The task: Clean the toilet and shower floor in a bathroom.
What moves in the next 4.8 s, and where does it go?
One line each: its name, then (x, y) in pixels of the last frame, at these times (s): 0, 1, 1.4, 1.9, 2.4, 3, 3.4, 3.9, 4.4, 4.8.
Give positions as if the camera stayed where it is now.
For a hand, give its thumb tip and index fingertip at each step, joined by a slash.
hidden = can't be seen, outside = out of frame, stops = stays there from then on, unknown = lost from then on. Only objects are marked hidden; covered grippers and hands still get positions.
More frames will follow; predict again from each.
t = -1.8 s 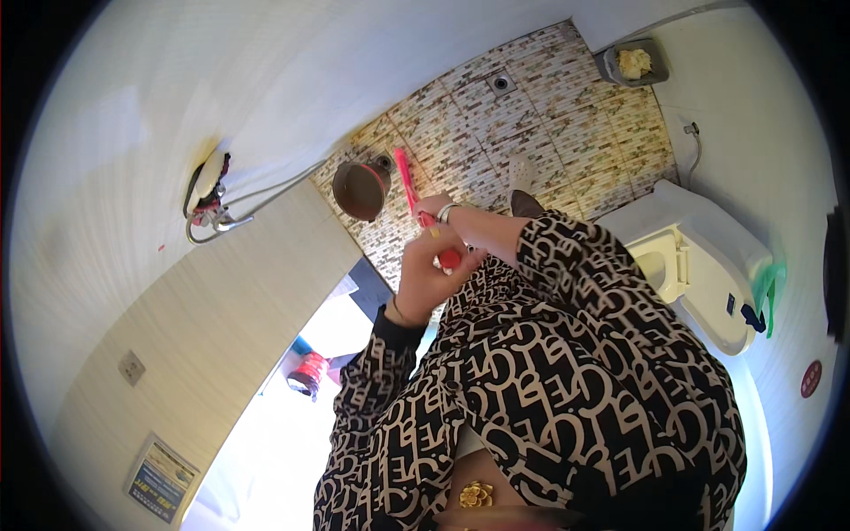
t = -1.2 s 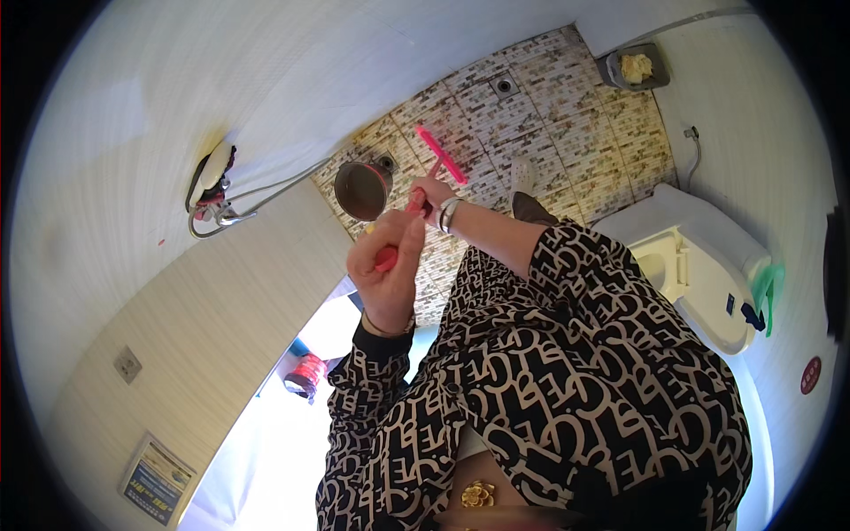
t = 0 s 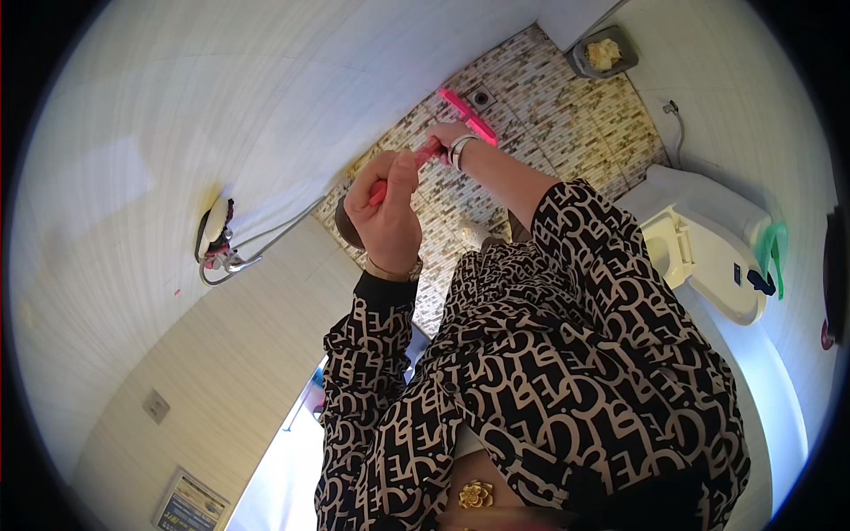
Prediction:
pink long-handled floor squeegee: (430, 149) (518, 184) (497, 140) (454, 173) (414, 199) (424, 186) (485, 158) (508, 160) (437, 211) (384, 282)
left hand: (404, 163)/(415, 180) (507, 204)/(495, 214) (534, 232)/(504, 248) (469, 213)/(465, 229) (418, 304)/(411, 331) (515, 247)/(502, 254) (574, 260)/(564, 263) (533, 277)/(515, 284) (483, 319)/(469, 331) (425, 354)/(419, 365)
right hand: (429, 137)/(434, 139) (504, 161)/(506, 162) (480, 144)/(491, 148) (475, 147)/(479, 147) (422, 204)/(423, 208) (441, 178)/(439, 180) (504, 152)/(503, 156) (518, 154)/(520, 160) (463, 188)/(472, 193) (411, 251)/(418, 253)

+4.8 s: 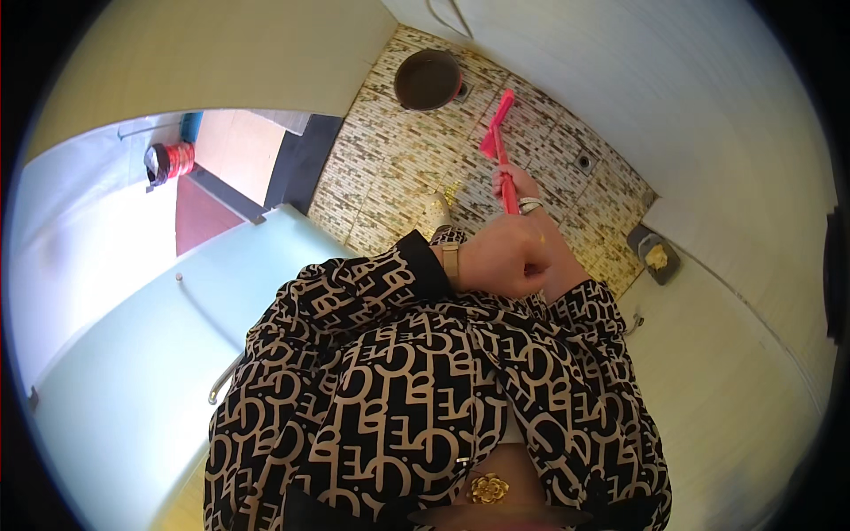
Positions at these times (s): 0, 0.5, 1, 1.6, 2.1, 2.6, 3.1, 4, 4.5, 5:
pink long-handled floor squeegee: (503, 161) (396, 165) (400, 150) (382, 74) (372, 57) (308, 94) (318, 117) (362, 137) (362, 148) (369, 164)
left hand: (538, 272)/(520, 272) (433, 248)/(414, 246) (368, 229)/(349, 232) (334, 128)/(305, 131) (291, 98)/(270, 98) (223, 150)/(213, 141) (243, 196)/(237, 183) (255, 165)/(265, 166) (292, 173)/(299, 175) (296, 172)/(303, 176)
right hand: (499, 164)/(501, 172) (427, 161)/(429, 166) (432, 147)/(433, 152) (403, 95)/(404, 100) (395, 85)/(394, 89) (348, 109)/(345, 116) (349, 130)/(349, 139) (364, 131)/(357, 136) (414, 134)/(413, 141) (429, 113)/(427, 120)

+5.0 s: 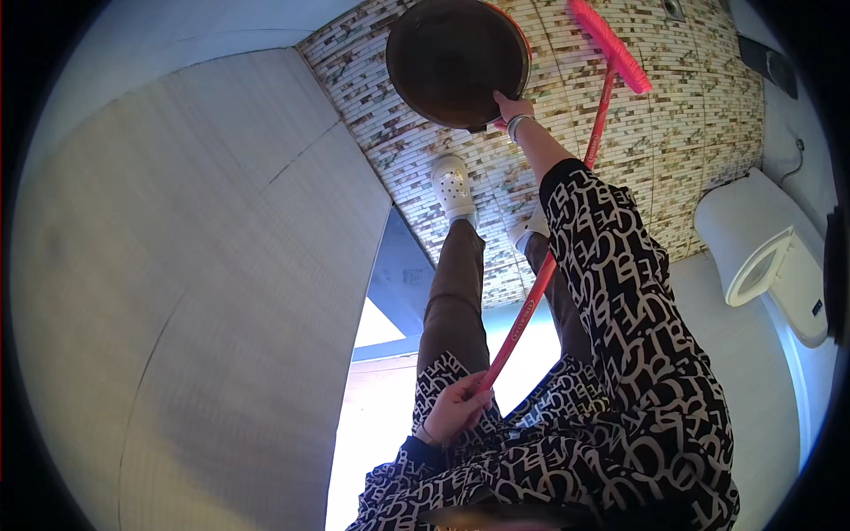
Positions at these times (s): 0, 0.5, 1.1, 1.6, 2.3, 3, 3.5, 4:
pink long-handled floor squeegee: (549, 265) (573, 220) (575, 279) (660, 291) (719, 329) (768, 421) (768, 440) (775, 453)
dark brown plastic bucket: (457, 62) (504, 48) (742, 156) (747, 334) (731, 372) (730, 384) (691, 399) (666, 403)
left hand: (489, 393)/(491, 375) (490, 385)/(493, 367) (497, 396)/(496, 384) (565, 419)/(559, 402) (664, 422)/(648, 410) (742, 491)/(753, 448) (748, 488)/(764, 447) (759, 486)/(775, 453)
right hand: (494, 94)/(498, 104) (531, 69)/(531, 73) (669, 151)/(664, 153) (696, 302)/(691, 302) (711, 343)/(708, 341) (699, 365)/(698, 364) (653, 382)/(653, 381) (628, 391)/(629, 389)

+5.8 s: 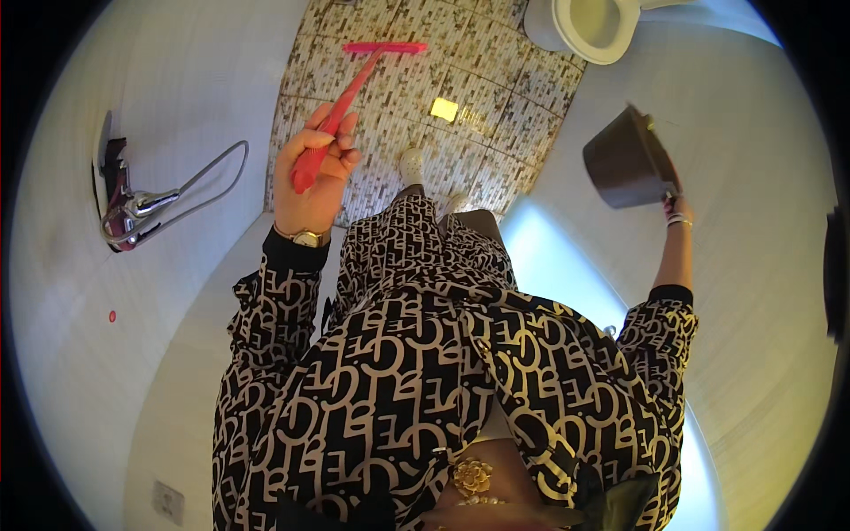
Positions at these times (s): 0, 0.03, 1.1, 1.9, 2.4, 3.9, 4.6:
pink long-handled floor squeegee: (340, 108) (347, 105) (314, 40) (281, 69) (286, 148) (363, 167) (303, 255)
dark brown plastic bucket: (630, 159) (631, 170) (678, 96) (642, 41) outside (292, 185) (292, 185)
left hand: (323, 132)/(337, 103) (326, 131)/(340, 102) (269, 84)/(293, 59) (263, 116)/(279, 87) (298, 215)/(300, 171) (357, 265)/(353, 248) (311, 365)/(318, 348)
right hand: (676, 190)/(672, 186) (673, 197)/(669, 194) (699, 65)/(702, 66) (660, 15)/(658, 13) outside/(535, 1) (384, 151)/(394, 152) (321, 260)/(328, 260)

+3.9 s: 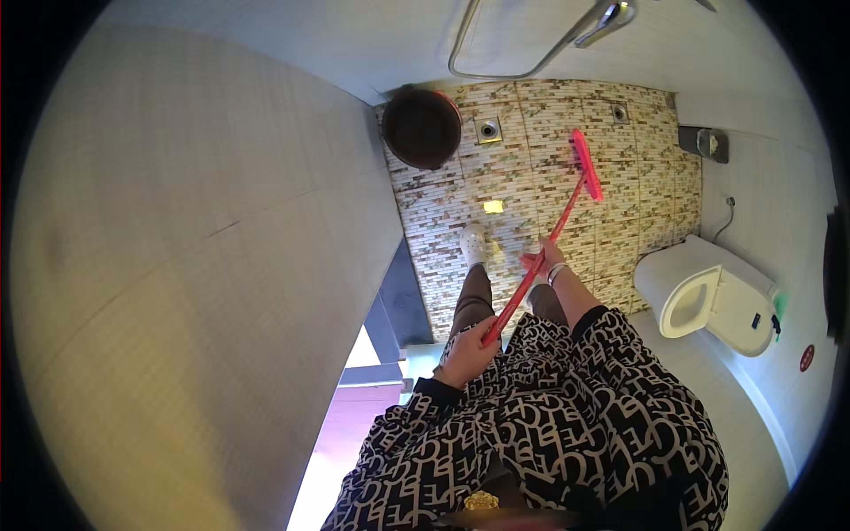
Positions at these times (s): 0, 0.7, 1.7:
pink long-handled floor squeegee: (542, 255) (457, 278) (488, 342)
left hand: (498, 345)/(495, 319) (417, 434)/(415, 406) (468, 422)/(467, 404)
right hand: (536, 241)/(536, 248) (424, 272)/(425, 276) (452, 329)/(446, 322)

